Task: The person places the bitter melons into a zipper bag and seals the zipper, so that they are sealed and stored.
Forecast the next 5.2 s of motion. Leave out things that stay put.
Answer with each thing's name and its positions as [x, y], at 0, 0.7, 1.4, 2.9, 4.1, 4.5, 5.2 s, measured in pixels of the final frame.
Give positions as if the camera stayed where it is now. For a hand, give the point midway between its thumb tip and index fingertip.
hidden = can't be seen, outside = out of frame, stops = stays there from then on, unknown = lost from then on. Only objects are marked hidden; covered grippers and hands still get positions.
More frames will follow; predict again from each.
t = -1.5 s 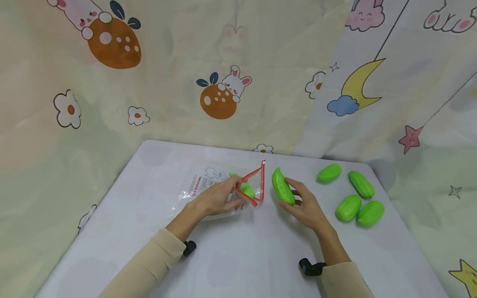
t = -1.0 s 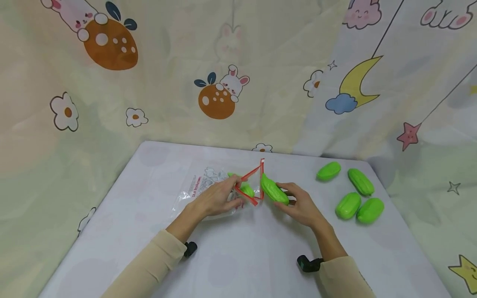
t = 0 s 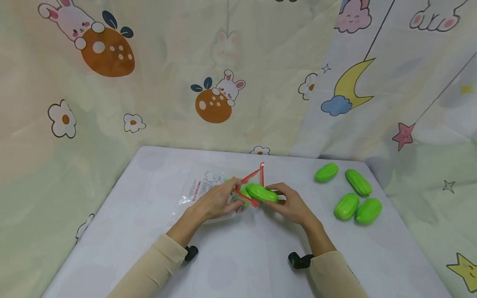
right hand: [267, 198] [268, 199] [268, 198] [301, 198] [336, 205] [348, 208] [357, 210]

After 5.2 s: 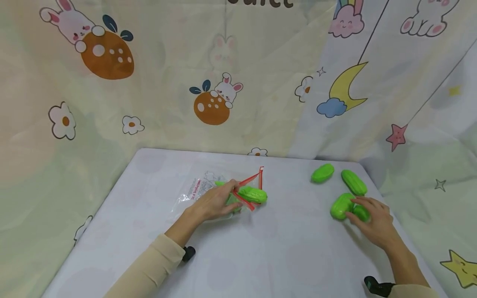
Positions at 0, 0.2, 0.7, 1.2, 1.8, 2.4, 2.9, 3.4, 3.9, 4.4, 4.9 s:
green bitter melon: [361, 212] [361, 212] [363, 210] [365, 210] [367, 210] [365, 198] [351, 191] [333, 188] [316, 187] [304, 184] [294, 185]
right hand: [353, 209] [355, 210] [361, 209] [362, 213] [368, 215] [366, 206] [353, 200] [335, 195] [319, 194] [307, 191] [298, 192]

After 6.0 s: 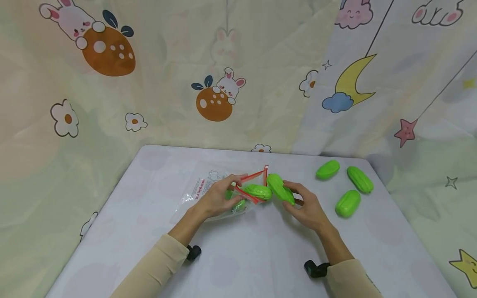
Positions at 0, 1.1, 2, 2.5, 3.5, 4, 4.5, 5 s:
green bitter melon: [257, 192] [253, 193] [248, 191] [242, 189] hidden hidden hidden hidden
green bitter melon: [281, 190] [272, 191] [265, 193] [263, 192] [259, 190] stops
right hand: [286, 195] [278, 198] [273, 201] [272, 200] [268, 197] [270, 196] [286, 192] [303, 190]

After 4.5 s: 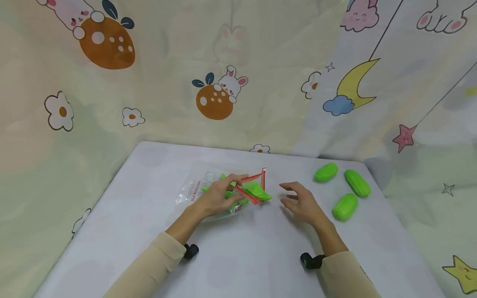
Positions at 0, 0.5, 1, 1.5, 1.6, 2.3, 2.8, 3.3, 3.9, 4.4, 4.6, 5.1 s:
green bitter melon: [345, 207] [345, 207] [345, 207] [345, 207] [345, 207] [347, 209] [348, 207] [348, 208] [343, 206] [331, 201] [326, 199] [317, 195]
right hand: [285, 194] [301, 193] [315, 196] [328, 203] [330, 202] [343, 202] [345, 204] [344, 206] [340, 205] [328, 203] [325, 200] [316, 198]

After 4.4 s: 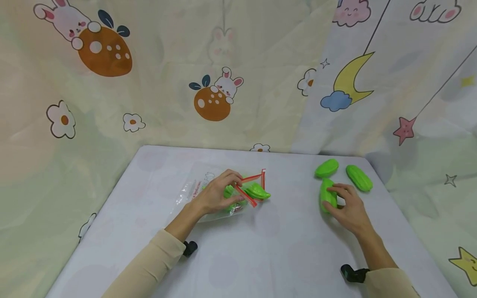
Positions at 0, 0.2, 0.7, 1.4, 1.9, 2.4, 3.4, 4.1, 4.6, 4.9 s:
green bitter melon: [328, 196] [323, 194] [313, 191] [300, 185] [291, 184] [282, 185] [272, 190] stops
right hand: [329, 199] [325, 197] [316, 194] [308, 190] [298, 188] [290, 191] [282, 196] [278, 195] stops

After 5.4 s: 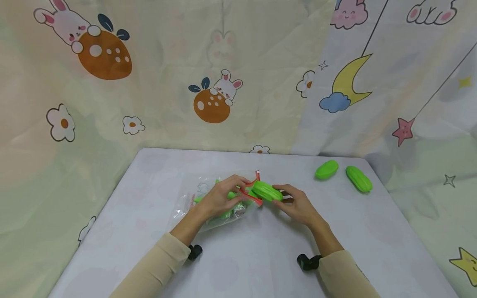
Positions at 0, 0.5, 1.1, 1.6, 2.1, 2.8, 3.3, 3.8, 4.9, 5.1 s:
clear zipper bag with red zipper: [215, 201] [215, 203] [223, 204] [235, 204] [236, 205] [237, 202] stops
green bitter melon: [267, 192] [269, 194] [270, 197] [278, 197] [278, 199] [279, 200] [280, 200] [278, 202] [273, 190] [274, 192]
left hand: [247, 197] [247, 199] [250, 199] [263, 199] [262, 218] [252, 208] [251, 197] [250, 198] [250, 192] [250, 192]
right hand: [274, 197] [277, 198] [278, 199] [285, 199] [284, 201] [285, 202] [287, 201] [287, 205] [289, 192] [293, 185]

